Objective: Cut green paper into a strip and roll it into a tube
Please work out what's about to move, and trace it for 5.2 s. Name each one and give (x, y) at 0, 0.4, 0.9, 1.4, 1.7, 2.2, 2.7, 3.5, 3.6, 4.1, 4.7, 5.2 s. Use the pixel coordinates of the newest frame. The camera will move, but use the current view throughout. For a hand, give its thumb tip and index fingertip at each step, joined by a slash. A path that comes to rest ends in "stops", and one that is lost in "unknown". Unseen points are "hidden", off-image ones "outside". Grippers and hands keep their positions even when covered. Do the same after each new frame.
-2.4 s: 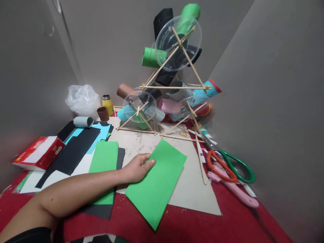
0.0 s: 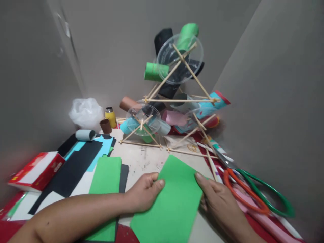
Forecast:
folded green paper: (172, 201) (171, 188) (166, 198) (168, 203) (167, 193) (160, 187) (114, 168) (126, 181) (128, 184) (134, 203) stops
left hand: (167, 182)/(168, 192) (161, 179)/(168, 187) (164, 178)/(170, 176) (168, 180)/(172, 183) (163, 177)/(167, 182) (158, 173)/(158, 173) (113, 162)/(116, 155) (130, 172)/(131, 168) (133, 174)/(133, 172) (112, 172)/(112, 159) (107, 195)/(109, 181) outside/(115, 227)

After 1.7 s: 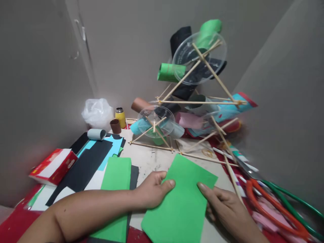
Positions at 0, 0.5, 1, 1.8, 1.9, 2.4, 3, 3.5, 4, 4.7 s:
folded green paper: (181, 199) (173, 192) (127, 169) (138, 182) (139, 186) (146, 206) (147, 208) (148, 207) (149, 202) outside
stacked green and black paper sheets: (115, 192) (115, 192) (115, 192) (115, 192) (115, 192) (115, 192) (115, 192) (115, 192) (115, 192) (101, 174)
left hand: (179, 182)/(182, 188) (173, 178)/(171, 177) (129, 163)/(129, 156) (143, 174)/(143, 170) (146, 177)/(145, 174) (124, 172)/(123, 159) (119, 195)/(121, 181) outside/(127, 228) outside/(119, 229) (73, 195)/(85, 181)
right hand: (197, 185)/(207, 211) (207, 180)/(211, 196) (245, 186)/(242, 203) outside outside (214, 240)/outside (140, 228)/(133, 201) outside/(151, 222) (168, 222)/(151, 214) outside

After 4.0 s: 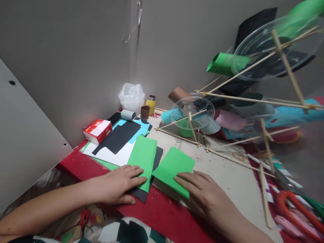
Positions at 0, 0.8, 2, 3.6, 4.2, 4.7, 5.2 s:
folded green paper: (174, 170) (188, 198) (187, 202) (201, 171) (200, 165) (197, 161) (196, 176)
stacked green and black paper sheets: (142, 161) (140, 139) (122, 144) stops
small red-handled scissors: hidden (153, 149) (172, 164) hidden hidden hidden (232, 176)
left hand: (134, 204)/(147, 179) (123, 145)/(131, 138) (172, 157)/(168, 159) (208, 175)/(202, 172) (202, 175)/(200, 173) (200, 175)/(199, 172) (202, 180)/(198, 173)
right hand: (189, 187)/(175, 179) (211, 218)/(196, 201) (173, 169)/(179, 176) unknown

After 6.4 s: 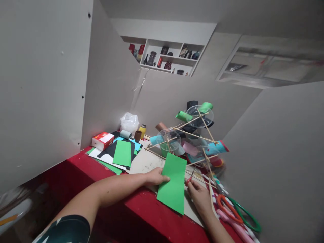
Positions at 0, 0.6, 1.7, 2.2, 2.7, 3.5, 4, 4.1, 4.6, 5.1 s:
folded green paper: (173, 183) (173, 182) (173, 181) (173, 181) (174, 181) (176, 179) (173, 174) (174, 175) (174, 177) (177, 174)
right hand: (185, 179)/(185, 184) (181, 177)/(181, 182) (181, 175)/(179, 175) (182, 175)/(180, 175) (182, 175)/(180, 175) (187, 175)/(186, 175) (191, 177)/(189, 178) (190, 177)/(188, 178) (185, 179)/(183, 183) (188, 176)/(187, 180)

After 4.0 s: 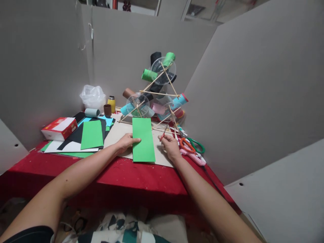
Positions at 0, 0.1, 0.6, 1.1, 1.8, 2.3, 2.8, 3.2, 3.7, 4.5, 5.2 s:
folded green paper: (143, 140) (144, 140) (145, 142) (147, 138) (150, 143) (150, 146) (147, 133) (143, 135) (142, 131) (138, 128) (133, 127)
small red-handled scissors: (163, 136) (163, 136) (158, 137) (159, 135) (168, 133) (171, 134) (164, 133) (158, 133) (156, 135) (153, 139) (157, 138)
left hand: (144, 141)/(143, 139) (144, 141)/(144, 140) (146, 141)/(147, 142) (147, 140)/(147, 143) (147, 140)/(148, 145) (147, 142)/(148, 148) (139, 134)/(141, 139) (140, 131)/(143, 136) (141, 129)/(142, 135) (139, 130)/(140, 134) (135, 129)/(135, 131)
right hand: (159, 136)/(157, 137) (159, 136)/(157, 137) (154, 139)/(153, 143) (156, 136)/(156, 139) (163, 133)/(163, 138) (165, 131)/(166, 137) unknown

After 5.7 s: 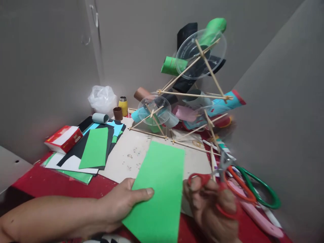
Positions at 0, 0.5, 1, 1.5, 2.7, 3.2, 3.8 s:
folded green paper: (159, 191) (157, 166) (155, 137) (137, 136) (132, 134) stops
small red-handled scissors: (217, 181) (204, 172) (190, 181) (176, 190) (171, 191) stops
right hand: (221, 190)/(199, 189) (208, 167)/(199, 179) unknown

